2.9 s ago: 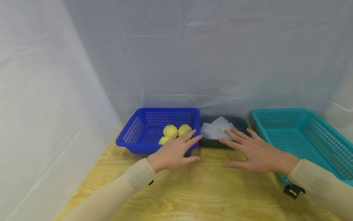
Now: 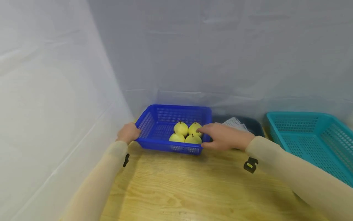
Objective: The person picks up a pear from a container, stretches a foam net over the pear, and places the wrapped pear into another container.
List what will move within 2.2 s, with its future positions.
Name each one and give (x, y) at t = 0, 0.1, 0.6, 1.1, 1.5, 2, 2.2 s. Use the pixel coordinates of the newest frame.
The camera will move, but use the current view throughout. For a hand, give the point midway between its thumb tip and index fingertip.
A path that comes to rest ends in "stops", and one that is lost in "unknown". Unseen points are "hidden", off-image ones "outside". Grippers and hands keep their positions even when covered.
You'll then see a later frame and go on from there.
right hand: (193, 137) (189, 137) (182, 136) (183, 138) (184, 140) stops

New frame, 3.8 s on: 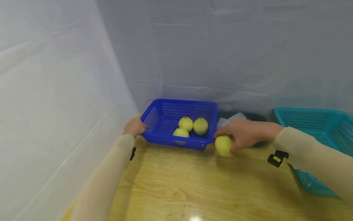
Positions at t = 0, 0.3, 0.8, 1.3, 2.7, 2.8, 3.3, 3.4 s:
yellow pear: (224, 145) (228, 152) (230, 160) stops
left hand: (140, 127) (140, 127) (140, 127) (140, 127) (140, 121) (141, 118) (166, 117) (170, 117)
right hand: (216, 144) (220, 150) (221, 158) (218, 156) (232, 143) (234, 142) (242, 133) (243, 131)

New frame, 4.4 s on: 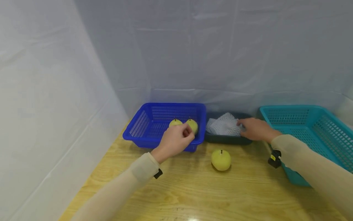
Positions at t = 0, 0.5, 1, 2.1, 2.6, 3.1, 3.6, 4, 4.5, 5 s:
white foam net sleeve: (228, 126) (231, 124) (232, 118) (223, 139) (228, 144) (222, 151) (223, 152) (222, 154) (222, 156) (221, 156)
left hand: (188, 134) (190, 139) (195, 140) (209, 140) (207, 139) (209, 143) (209, 147) (207, 149) (206, 152) (206, 152)
right hand: (231, 128) (234, 123) (234, 118) (221, 138) (222, 132) (217, 132) (219, 137) (220, 139) (220, 142) (220, 143)

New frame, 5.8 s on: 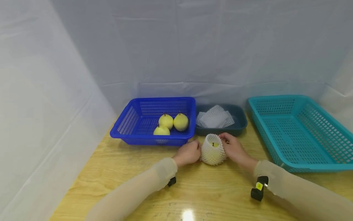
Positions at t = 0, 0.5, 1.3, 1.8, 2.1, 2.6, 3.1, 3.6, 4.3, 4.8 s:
yellow pear: (213, 153) (212, 153) (214, 153) (214, 151) (216, 148) (219, 142) (218, 144) (219, 148) (223, 144) (222, 144)
white foam net sleeve: (213, 151) (212, 152) (213, 152) (213, 150) (216, 147) (218, 140) (218, 141) (218, 144) (223, 142) (222, 141)
left hand: (195, 146) (204, 148) (205, 153) (204, 151) (206, 148) (214, 145) (213, 147) (211, 152) (214, 143) (218, 147)
right hand: (213, 138) (213, 138) (208, 150) (209, 148) (210, 145) (213, 138) (213, 136) (215, 136) (218, 138) (217, 139)

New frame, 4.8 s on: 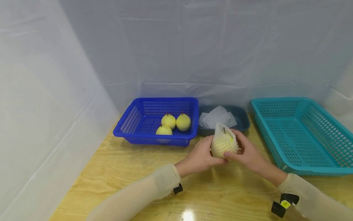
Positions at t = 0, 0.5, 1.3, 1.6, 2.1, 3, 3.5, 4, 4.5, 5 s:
left hand: (220, 148) (218, 147) (218, 146) (217, 143) (217, 143) (214, 142) (216, 146) (213, 145) (213, 143) (213, 141)

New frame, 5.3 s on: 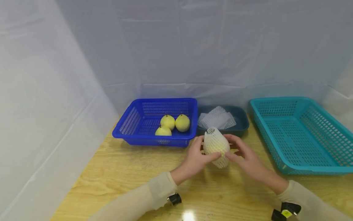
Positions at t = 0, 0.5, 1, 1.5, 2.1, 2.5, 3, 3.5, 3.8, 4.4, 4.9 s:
yellow pear: (217, 145) (219, 147) (221, 145) (218, 147) (216, 147) (215, 149) (223, 151) (247, 140) (265, 126) (282, 113) (287, 106)
white foam net sleeve: (217, 145) (219, 147) (221, 145) (218, 145) (216, 148) (215, 150) (223, 152) (247, 141) (265, 126) (281, 112) (285, 106)
left hand: (210, 143) (210, 142) (210, 142) (211, 142) (212, 144) (212, 147) (218, 149) (228, 145) (240, 151) (268, 151) (273, 149)
right hand: (218, 142) (218, 142) (219, 141) (215, 144) (215, 148) (214, 147) (216, 150) (238, 138) (257, 124) (273, 110) (276, 105)

